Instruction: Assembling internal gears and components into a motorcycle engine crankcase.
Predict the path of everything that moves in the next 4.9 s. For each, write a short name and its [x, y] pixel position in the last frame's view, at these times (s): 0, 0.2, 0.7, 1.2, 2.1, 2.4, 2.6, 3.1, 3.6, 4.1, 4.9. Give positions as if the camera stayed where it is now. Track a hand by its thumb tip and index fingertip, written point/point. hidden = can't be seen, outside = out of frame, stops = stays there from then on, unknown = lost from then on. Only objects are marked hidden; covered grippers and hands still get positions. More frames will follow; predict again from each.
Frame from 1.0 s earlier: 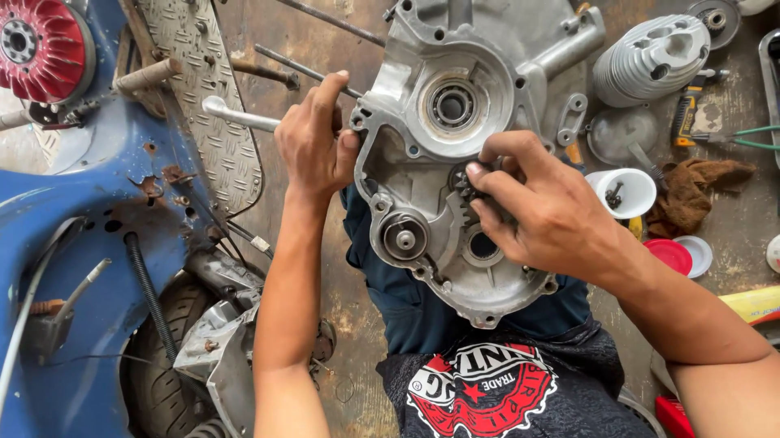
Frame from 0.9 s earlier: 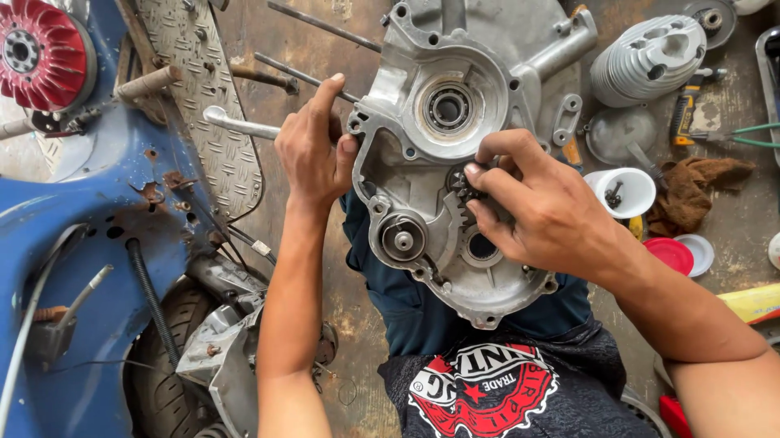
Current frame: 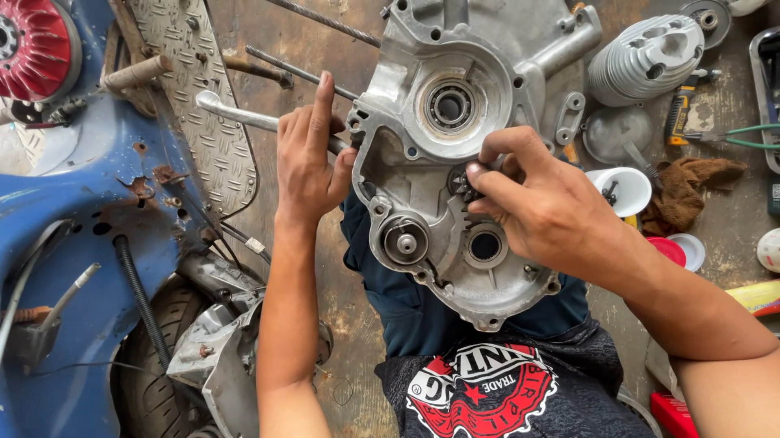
silver kickstart lever: [271, 123] [271, 124] [270, 123] [268, 125] [268, 143] [266, 150] [267, 150] [269, 159] [270, 164] stops
left hand: [356, 145]/[325, 80] [354, 139]/[327, 80] [352, 139]/[329, 79] [348, 141]/[326, 80] [361, 160]/[318, 95] [361, 163]/[317, 98] [356, 167]/[317, 99] [352, 169]/[319, 101] [348, 171]/[314, 103] [354, 164]/[313, 105] [341, 183]/[317, 106]
right hand: [484, 200]/[472, 175] [476, 200]/[470, 173] [484, 199]/[465, 172] [490, 199]/[463, 168] [485, 206]/[458, 177] [485, 208]/[460, 175] [486, 207]/[463, 175] [493, 206]/[472, 172] [486, 207]/[473, 173] [484, 209]/[479, 171] [503, 208]/[481, 170]

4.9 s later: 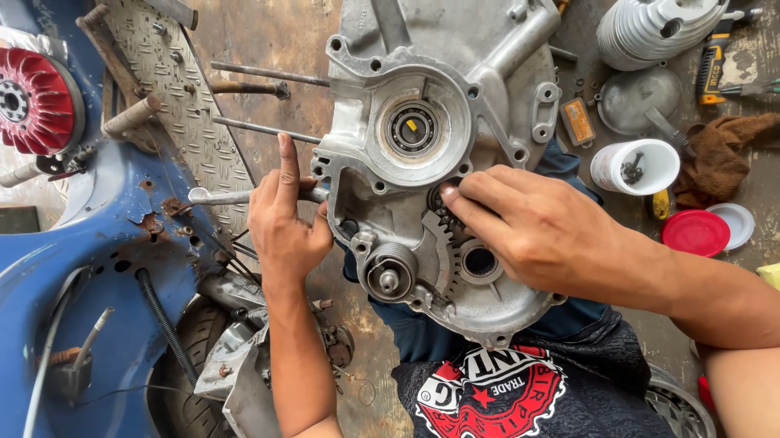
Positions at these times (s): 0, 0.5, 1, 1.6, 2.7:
silver kickstart lever: [253, 196] [246, 195] [242, 189] [239, 190] [252, 221]
left hand: [323, 205]/[283, 138] [322, 203]/[277, 136] [333, 193]/[277, 135] [335, 191]/[274, 135] [345, 198]/[270, 155]

